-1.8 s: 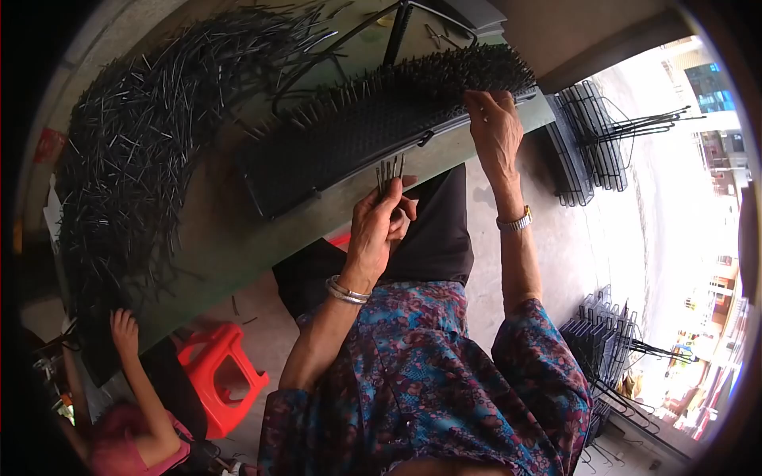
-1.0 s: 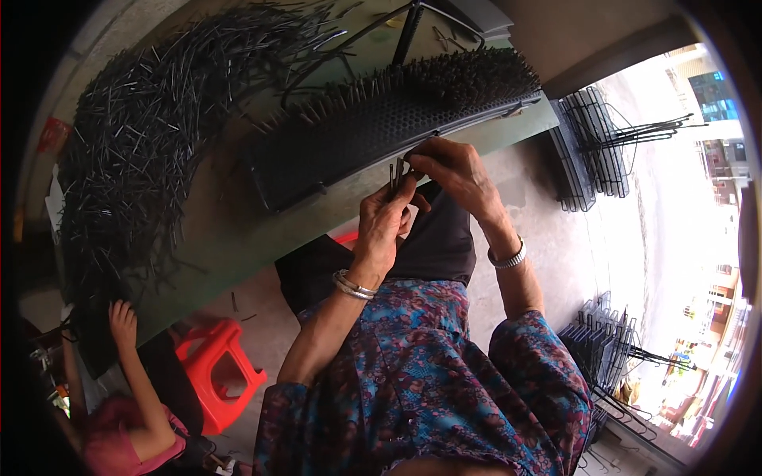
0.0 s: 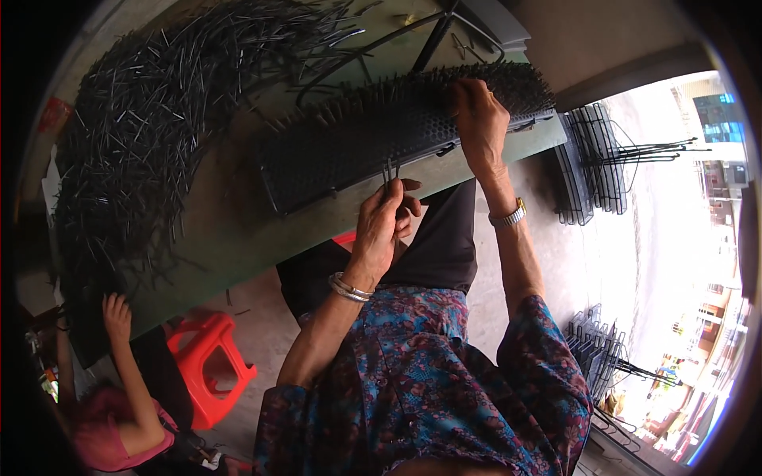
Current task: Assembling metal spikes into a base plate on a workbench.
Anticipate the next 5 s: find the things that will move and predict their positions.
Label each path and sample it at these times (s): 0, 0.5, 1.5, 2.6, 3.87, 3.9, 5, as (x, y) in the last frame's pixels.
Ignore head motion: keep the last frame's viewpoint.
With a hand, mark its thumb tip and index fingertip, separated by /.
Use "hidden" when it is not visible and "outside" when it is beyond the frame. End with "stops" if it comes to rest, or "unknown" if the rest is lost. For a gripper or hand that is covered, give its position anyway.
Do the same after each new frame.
small bunch of dark metal spikes: (391, 174) (399, 171) (409, 183) hidden hidden hidden hidden
left hand: (398, 178)/(418, 186) (400, 176)/(424, 188) (409, 184)/(432, 201) (396, 204)/(412, 210) (245, 163)/(254, 158) (242, 146)/(245, 144) (218, 69)/(187, 64)
right hand: (461, 87)/(462, 83) (442, 82)/(442, 72) (416, 172)/(411, 171) (470, 91)/(469, 85) (364, 133)/(364, 127) (362, 131)/(364, 126) (277, 173)/(265, 153)

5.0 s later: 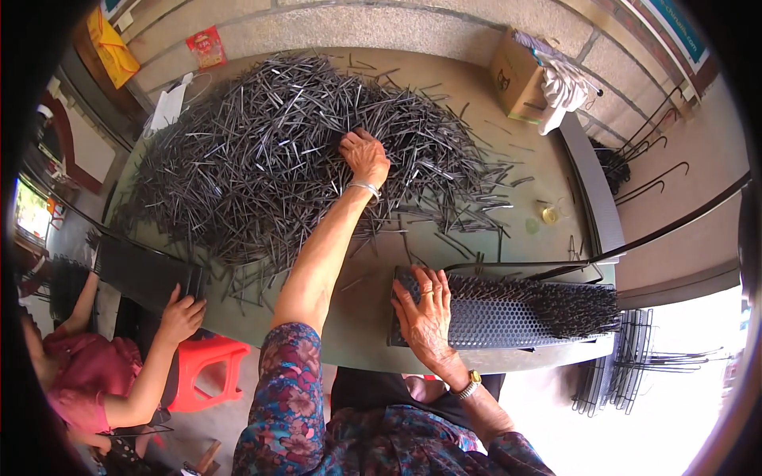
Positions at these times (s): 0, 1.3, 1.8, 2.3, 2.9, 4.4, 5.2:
thick bundle of dark metal spikes: hidden hidden hidden hidden (353, 204) (345, 186) (351, 208)
left hand: (380, 157)/(357, 132) (370, 134)/(363, 126) (372, 137)/(369, 132) (361, 166)/(362, 143) (353, 220)/(349, 188) (319, 183)/(349, 177) (337, 176)/(344, 186)
right hand: (397, 302)/(398, 282) (397, 303)/(397, 283) (398, 301)/(397, 282) (401, 297)/(399, 280) (361, 198)/(363, 202) (333, 191)/(362, 178) (364, 168)/(351, 187)

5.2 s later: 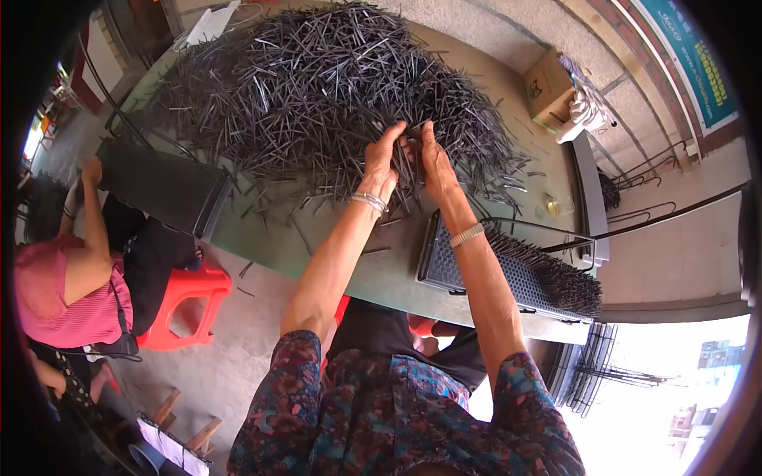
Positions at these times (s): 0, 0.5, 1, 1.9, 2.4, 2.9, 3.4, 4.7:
thick bundle of dark metal spikes: (404, 152) (398, 143) (371, 139) (386, 152) (370, 183) (372, 179) (364, 192) (330, 189)
left hand: (402, 120)/(403, 132) (394, 103)/(393, 112) (362, 97)/(362, 110) (387, 170)/(379, 165) (389, 195)/(374, 177) (389, 188)/(380, 177) (382, 199)/(368, 188) (330, 153)/(331, 157)
right hand: (430, 120)/(404, 136) (418, 148)/(405, 161) (453, 155)/(447, 163) (357, 175)/(406, 132) (369, 160)/(378, 157) (377, 136)/(378, 146) (369, 152)/(360, 168) (369, 222)/(361, 177)

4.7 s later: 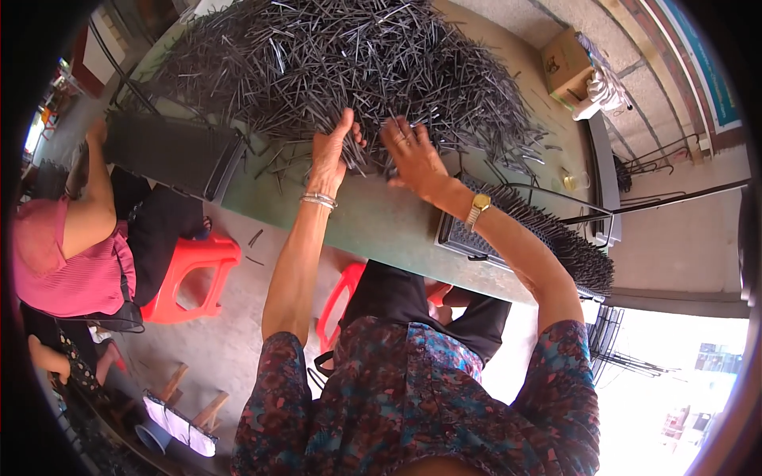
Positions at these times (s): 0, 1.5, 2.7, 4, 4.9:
thick bundle of dark metal spikes: (350, 148) (396, 144) (415, 130) (402, 143) (400, 147)
left hand: (351, 111)/(351, 116) (404, 125)/(407, 126) (404, 98)/(406, 101) (399, 115)/(404, 115) (402, 122)/(408, 123)
right hand: (387, 184)/(380, 138) (442, 140)/(447, 132) (442, 98)/(438, 92) (428, 96)/(418, 97) (427, 97)/(426, 105)

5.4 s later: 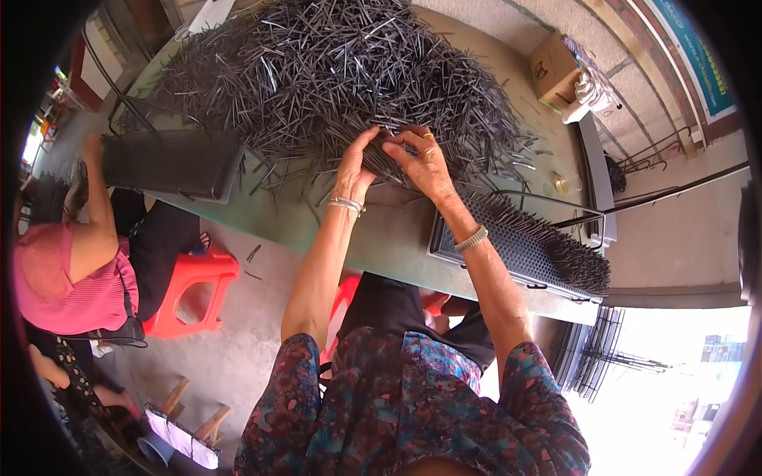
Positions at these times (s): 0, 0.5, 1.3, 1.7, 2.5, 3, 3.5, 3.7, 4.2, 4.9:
thick bundle of dark metal spikes: (381, 157) (367, 145) (380, 161) (370, 159) (370, 186) (353, 192) (354, 201) (357, 203) (364, 197) (419, 231)
left hand: (374, 124)/(378, 126) (363, 116)/(363, 118) (379, 134)/(387, 136) (385, 154)/(386, 150) (368, 182)/(368, 172) (361, 187)/(358, 176) (372, 198)/(361, 178) (373, 203)/(365, 190) (370, 178)/(369, 178) (434, 229)/(435, 225)
right hand: (395, 139)/(402, 136) (398, 156)/(391, 164) (412, 148)/(414, 149) (382, 135)/(387, 148) (354, 183)/(371, 159) (360, 188)/(367, 167) (386, 230)/(384, 223) (389, 230)/(387, 221) (494, 205)/(498, 194) (467, 181)/(471, 178)

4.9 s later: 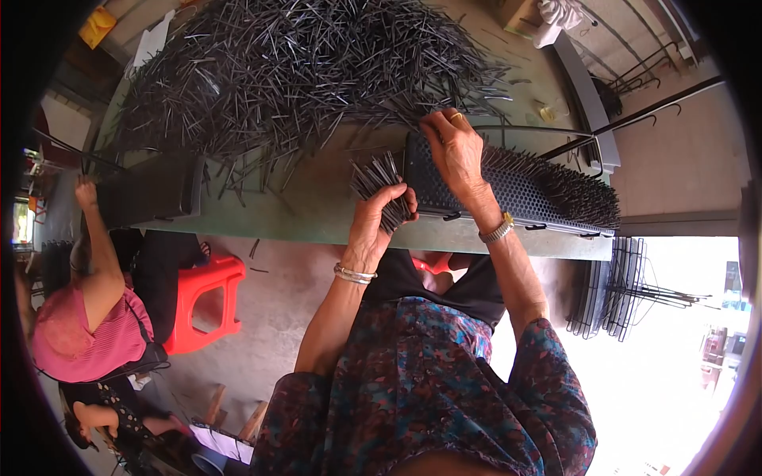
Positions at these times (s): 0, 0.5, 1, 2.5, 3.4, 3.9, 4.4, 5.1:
thick bundle of dark metal spikes: (385, 190) (400, 198) (398, 202) (403, 207) (410, 206) (403, 200) (401, 210) (401, 207)
left hand: (400, 185)/(402, 181) (422, 195)/(421, 192) (416, 200)/(416, 196) (424, 208)/(421, 203) (432, 208)/(433, 206) (423, 199)/(423, 197) (420, 207)/(421, 210) (420, 203)/(420, 206)
right hand: (427, 126)/(430, 121) (430, 162)/(427, 157) (449, 120)/(452, 118) (447, 129)/(449, 124) (430, 180)/(427, 179) (447, 157)/(444, 157) (451, 122)/(449, 119) (440, 132)/(440, 124)

